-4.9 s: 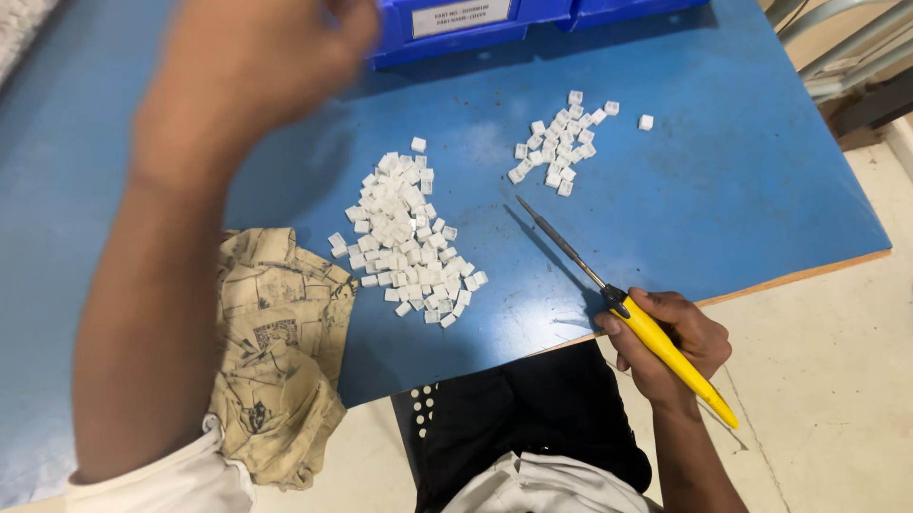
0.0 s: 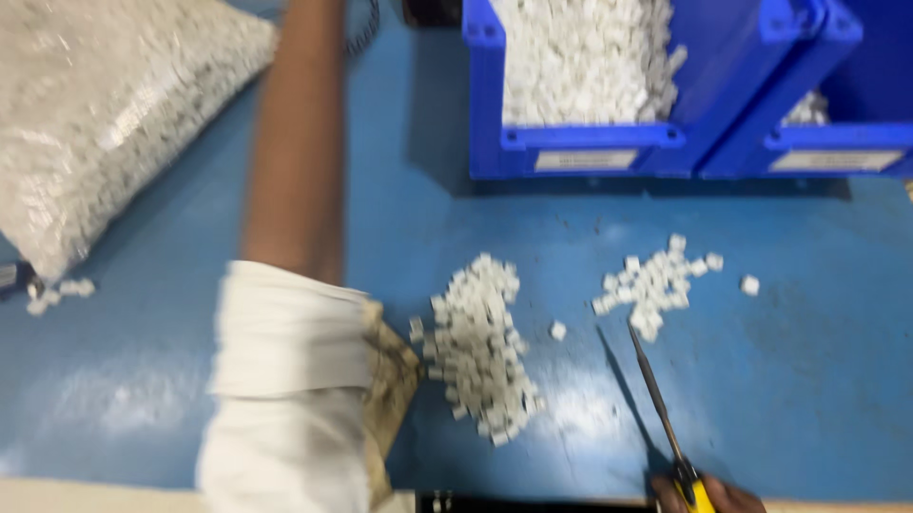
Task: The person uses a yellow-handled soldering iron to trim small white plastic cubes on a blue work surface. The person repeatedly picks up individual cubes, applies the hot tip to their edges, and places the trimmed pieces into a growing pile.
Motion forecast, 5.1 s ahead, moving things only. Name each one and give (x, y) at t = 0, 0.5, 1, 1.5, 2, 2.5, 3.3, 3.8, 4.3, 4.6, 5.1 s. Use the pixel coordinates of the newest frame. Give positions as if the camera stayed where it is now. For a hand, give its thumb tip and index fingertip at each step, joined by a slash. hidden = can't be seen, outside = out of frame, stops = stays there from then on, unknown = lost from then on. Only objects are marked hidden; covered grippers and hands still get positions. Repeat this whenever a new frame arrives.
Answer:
yellow-handled soldering iron: (676, 453) (669, 473) (668, 471) (669, 461) (657, 450) (657, 444) (658, 443) (658, 448) stops
left hand: (353, 1)/(341, 2) (454, 229)/(445, 209) (537, 343)/(531, 318) (534, 326)/(527, 321) (523, 315)/(516, 318) (527, 314)/(521, 316) (525, 300)/(527, 305) (531, 316)/(548, 312) (524, 316)/(537, 313) stops
right hand: (657, 454)/(673, 436) (650, 473)/(688, 466) (650, 468)/(683, 463) (654, 461)/(684, 451) (642, 449)/(674, 440) (644, 445)/(672, 434) (649, 442)/(675, 431) (643, 448)/(676, 439) stops

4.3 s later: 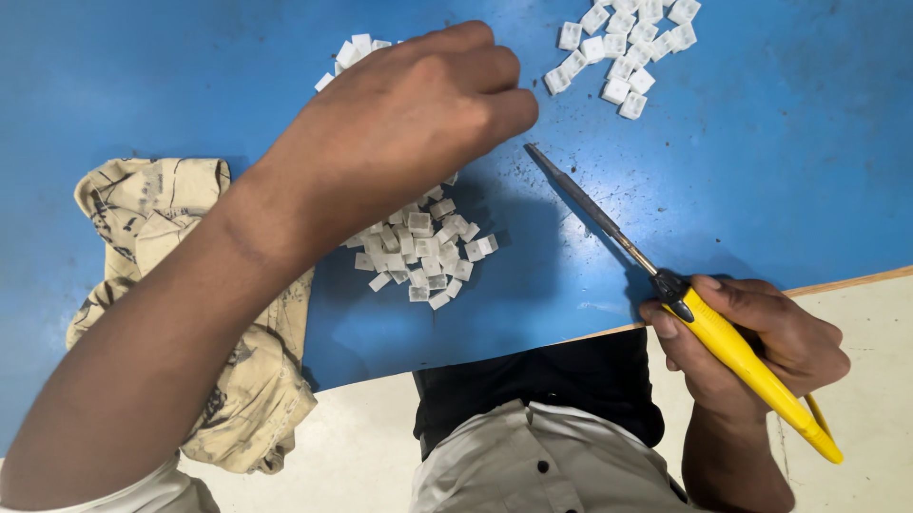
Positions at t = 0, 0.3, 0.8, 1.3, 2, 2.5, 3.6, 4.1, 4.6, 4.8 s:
small white plastic cube: hidden (511, 144) (518, 135) (524, 126) (556, 76) stops
small white plastic cube: hidden hidden hidden hidden hidden (495, 138) hidden (514, 137) (509, 141) (511, 144)
left hand: (473, 128)/(495, 119) (484, 124)/(487, 126) (483, 125)/(495, 129) (488, 143)/(488, 131) (424, 167)/(421, 162) (499, 162)/(482, 120) (487, 128)/(493, 128) (489, 130)/(511, 115) (501, 150)/(493, 134) (479, 135)/(488, 129)

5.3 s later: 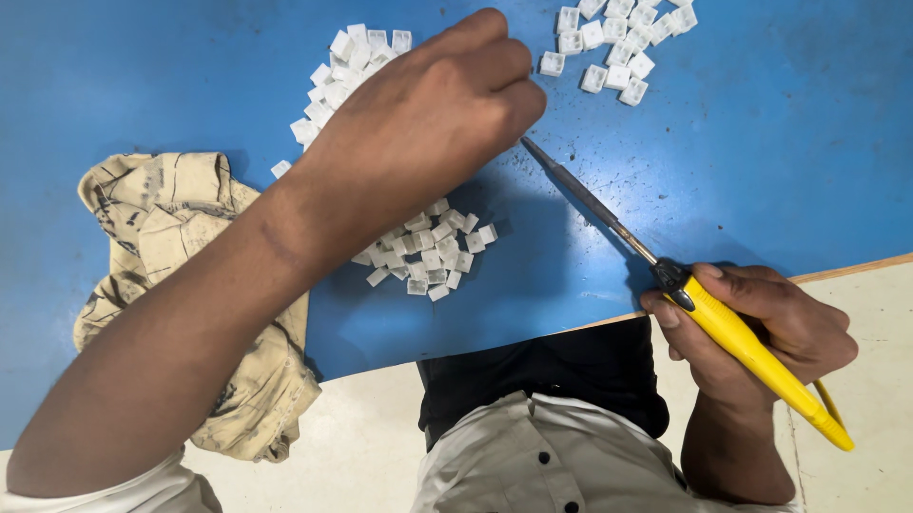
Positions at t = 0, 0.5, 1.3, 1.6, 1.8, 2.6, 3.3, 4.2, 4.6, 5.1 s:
small white plastic cube: (514, 127) (523, 119) (576, 67) stops
small white plastic cube: hidden hidden hidden (494, 141) (501, 136) hidden hidden hidden (520, 118) (568, 85)
small white plastic cube: (488, 232) (488, 232) (488, 232) (488, 232) (488, 232) (488, 232) (488, 232) (488, 232) (488, 232) (489, 211)
left hand: (482, 124)/(488, 125) (487, 137)/(504, 111) (502, 151)/(483, 137) (471, 134)/(476, 127) (468, 125)/(474, 127) (488, 114)/(503, 110) (501, 130)/(519, 112) (481, 120)/(497, 116) (489, 118)/(493, 104) (479, 241)/(482, 206)

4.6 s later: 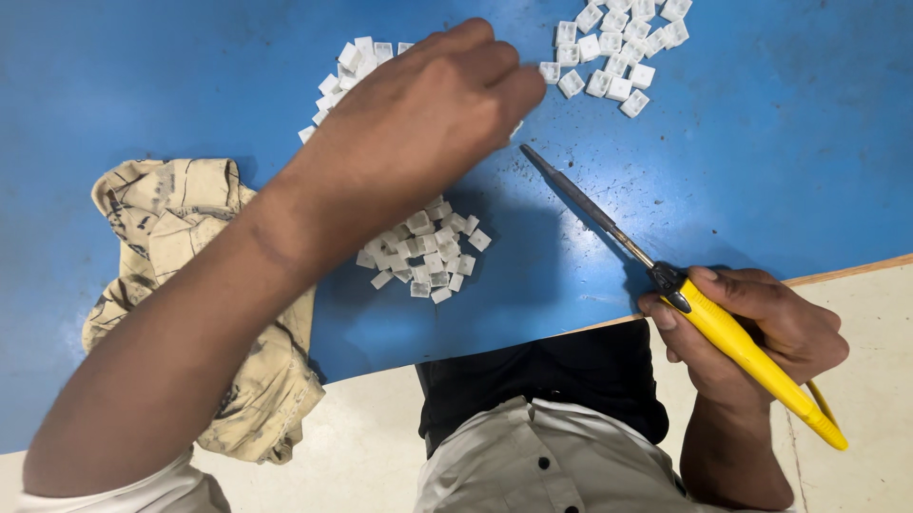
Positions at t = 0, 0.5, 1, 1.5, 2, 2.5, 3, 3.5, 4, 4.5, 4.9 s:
small white plastic cube: (516, 130) (561, 100) stops
small white plastic cube: (479, 239) (482, 220) (485, 200) (488, 179) (493, 143) (504, 144) (506, 136) (507, 128) (505, 146) (564, 162) (610, 174)
left hand: (487, 130)/(491, 117) (477, 245)/(480, 212) (488, 232)/(472, 219) (492, 187)/(466, 174) (486, 159)/(487, 116) (471, 132)/(478, 130) (481, 134)/(492, 129) (481, 126)/(527, 104) (480, 147)/(490, 131) (482, 139)/(500, 138) (492, 127)/(507, 114)

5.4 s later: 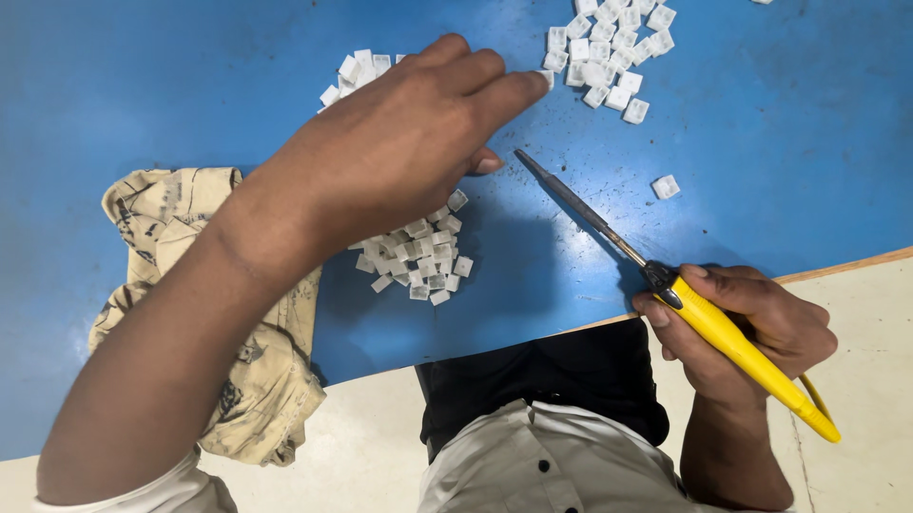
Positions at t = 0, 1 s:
left hand: (496, 164)/(535, 80) (456, 182)/(451, 170)

